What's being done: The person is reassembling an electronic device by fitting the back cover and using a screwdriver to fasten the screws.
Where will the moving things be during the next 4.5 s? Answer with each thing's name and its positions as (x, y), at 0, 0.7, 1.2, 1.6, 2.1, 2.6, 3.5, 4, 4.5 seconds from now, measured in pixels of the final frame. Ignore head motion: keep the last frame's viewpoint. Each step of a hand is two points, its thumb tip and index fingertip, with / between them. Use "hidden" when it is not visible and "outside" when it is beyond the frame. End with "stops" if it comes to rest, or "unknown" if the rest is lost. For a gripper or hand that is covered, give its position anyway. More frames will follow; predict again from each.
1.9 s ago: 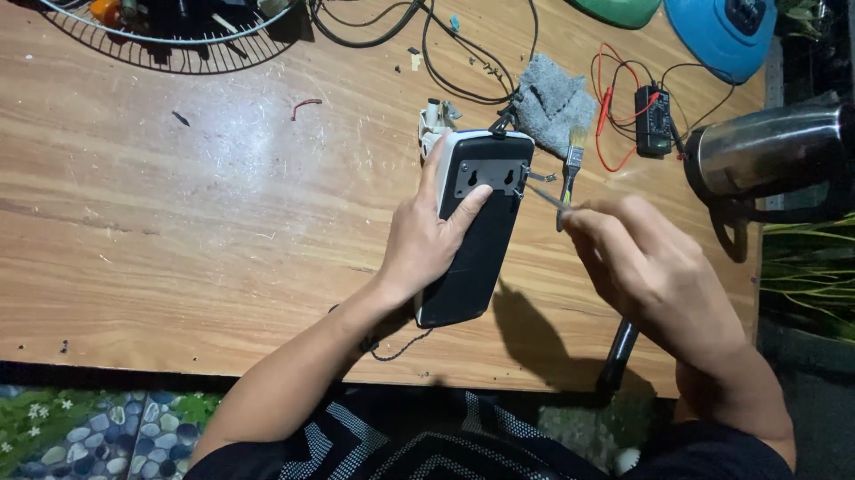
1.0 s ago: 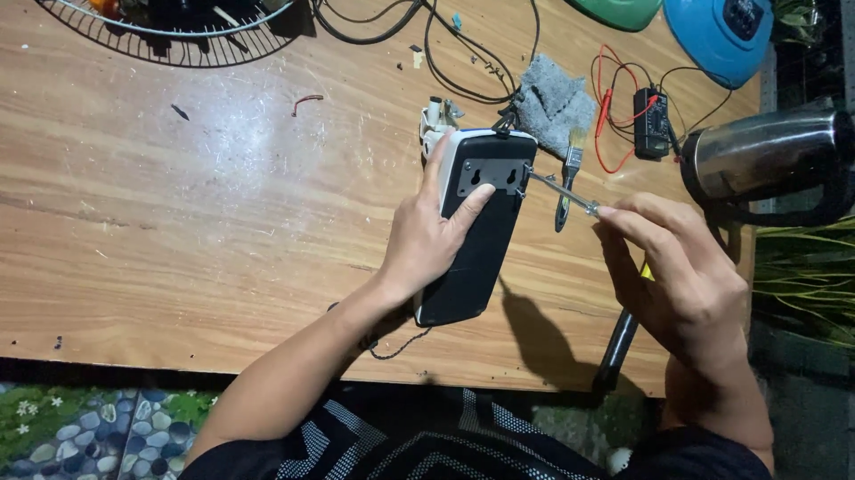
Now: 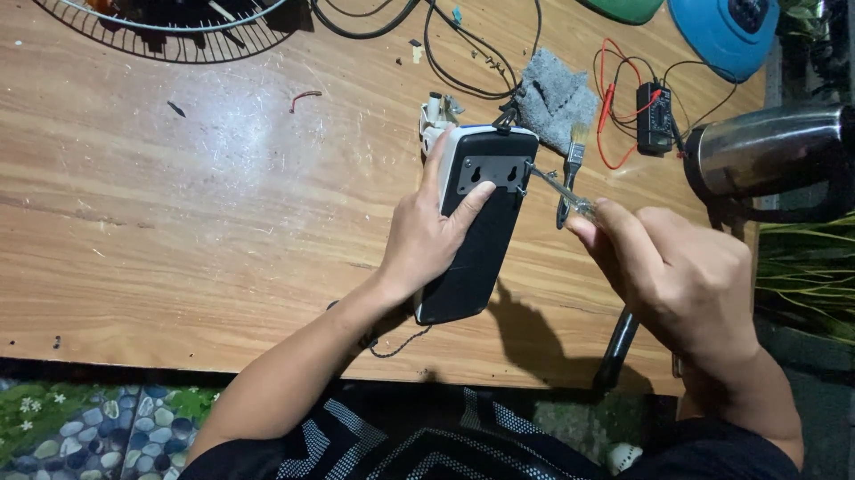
clear-handled screwdriver: (577, 201) (570, 195) (574, 191) (574, 196) (574, 198) (572, 198) (574, 191) (578, 198) (569, 179)
left hand: (485, 189)/(446, 126) (483, 190)/(444, 128) (483, 191)/(444, 127) (481, 190)/(443, 127) (482, 190)/(443, 128) (483, 190)/(445, 126) (481, 188)/(444, 124) (480, 188)/(443, 122) (473, 174)/(441, 112)
right hand: (582, 217)/(602, 200) (584, 213)/(594, 206) (582, 209)/(602, 202) (578, 211)/(600, 200) (580, 218)/(595, 210) (584, 215)/(594, 206) (580, 200)/(602, 187) (575, 218)/(598, 185) (568, 199)/(585, 176)

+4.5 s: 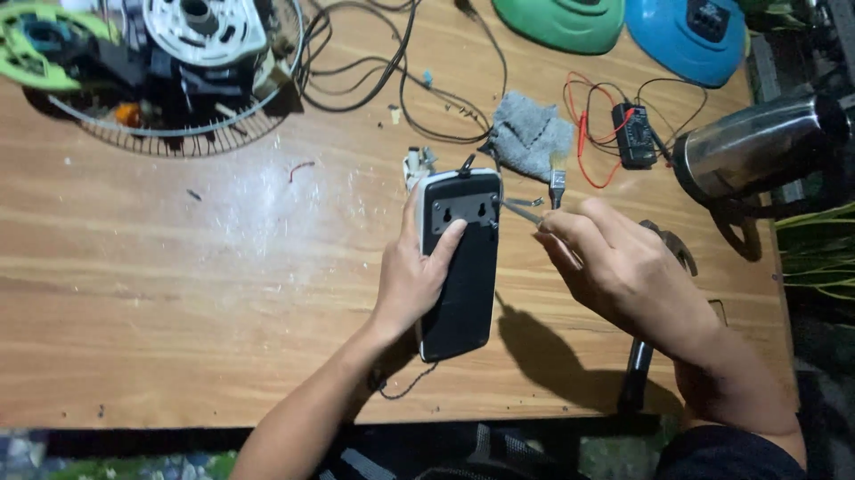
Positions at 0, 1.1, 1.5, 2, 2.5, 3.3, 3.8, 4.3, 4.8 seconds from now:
clear-handled screwdriver: (537, 220) (530, 201) (564, 202) (561, 193) (554, 194) stops
black and white wall fan base: (460, 267) (442, 259) (453, 257) stops
left hand: (458, 229)/(422, 181) (437, 213)/(419, 177) (445, 216)/(425, 175) (442, 209)/(421, 169) stops
right hand: (543, 238)/(549, 216) (515, 218)/(525, 193) (543, 210)/(572, 169) (544, 194)/(566, 159) (533, 191)/(555, 184) (540, 191)/(558, 193) (535, 195)/(559, 199) (547, 199)/(571, 201) (543, 212)/(564, 198)

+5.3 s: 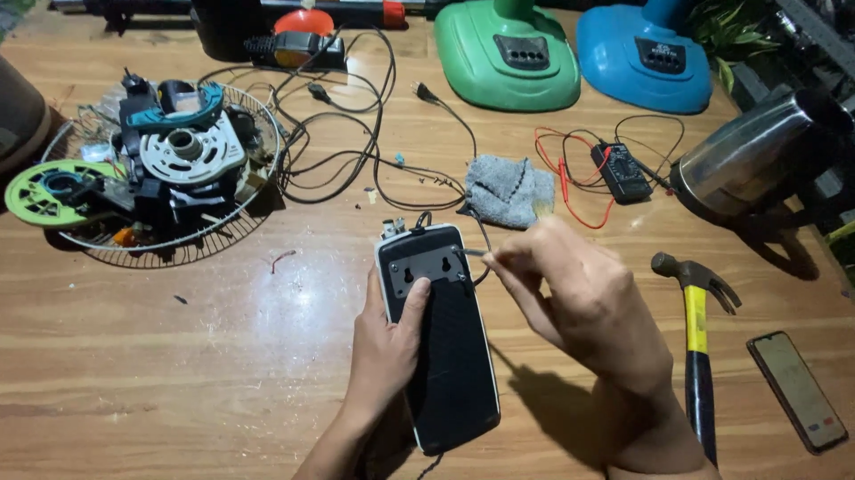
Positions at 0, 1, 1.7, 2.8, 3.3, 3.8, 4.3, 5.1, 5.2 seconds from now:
clear-handled screwdriver: (490, 255) (499, 260) (496, 260) (510, 289) (505, 289) (499, 286) (505, 292) stops
right hand: (495, 262)/(509, 258) (503, 277)/(509, 259) (494, 272)/(507, 259) (524, 305)/(522, 289) (516, 304)/(516, 288) (510, 306)/(508, 282) (519, 310)/(517, 287) (515, 317)/(515, 298) (513, 312)/(514, 296)

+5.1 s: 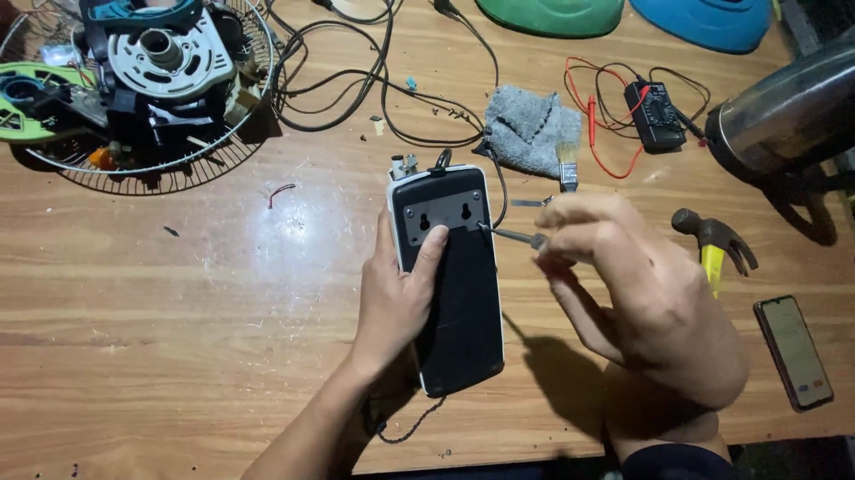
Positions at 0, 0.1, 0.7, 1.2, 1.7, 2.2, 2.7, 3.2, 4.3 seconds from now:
left hand: (441, 236)/(420, 199) (441, 236)/(420, 199) (442, 237)/(415, 192) (438, 236)/(419, 204) (444, 230)/(418, 187) (445, 228)/(411, 181) (448, 227)/(414, 181) (447, 223)/(412, 178) (444, 223)/(409, 176)
right hand: (544, 264)/(552, 245) (543, 258)/(551, 243) (532, 244)/(555, 233) (546, 253)/(551, 233) (539, 257)/(556, 254) (549, 262)/(567, 255) (546, 263)/(555, 247) (546, 254)/(562, 239) (538, 254)/(562, 243)

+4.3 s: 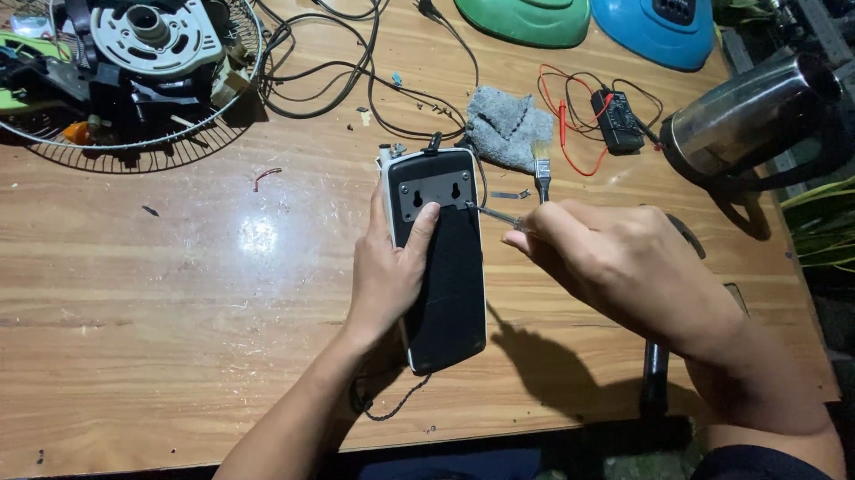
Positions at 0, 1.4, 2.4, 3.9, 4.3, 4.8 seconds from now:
right hand: (521, 241)/(543, 231) (525, 241)/(532, 222) (523, 234)/(539, 228) (515, 231)/(531, 222) (517, 234)/(545, 235) (518, 240)/(523, 226)

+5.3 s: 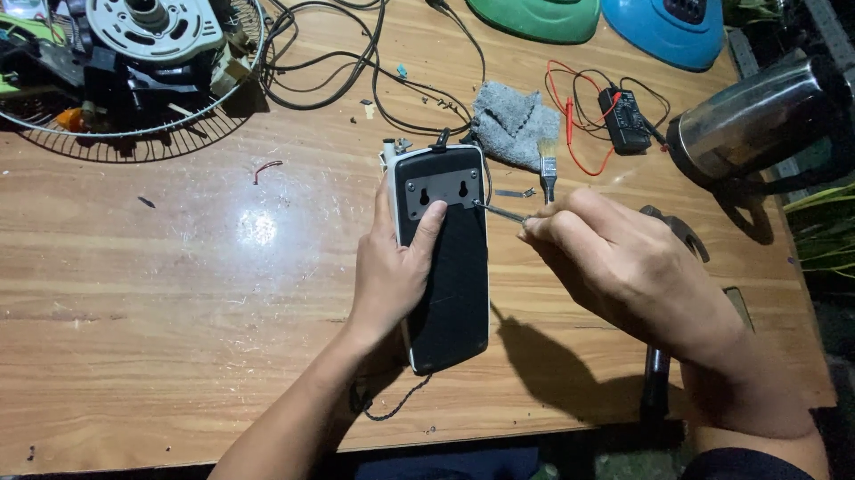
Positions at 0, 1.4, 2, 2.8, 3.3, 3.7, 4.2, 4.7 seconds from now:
right hand: (530, 237)/(549, 233) (532, 237)/(542, 223) (527, 231)/(544, 229) (533, 236)/(544, 224) (535, 234)/(547, 218) (528, 238)/(550, 216) (533, 236)/(539, 219) (533, 241)/(544, 225)

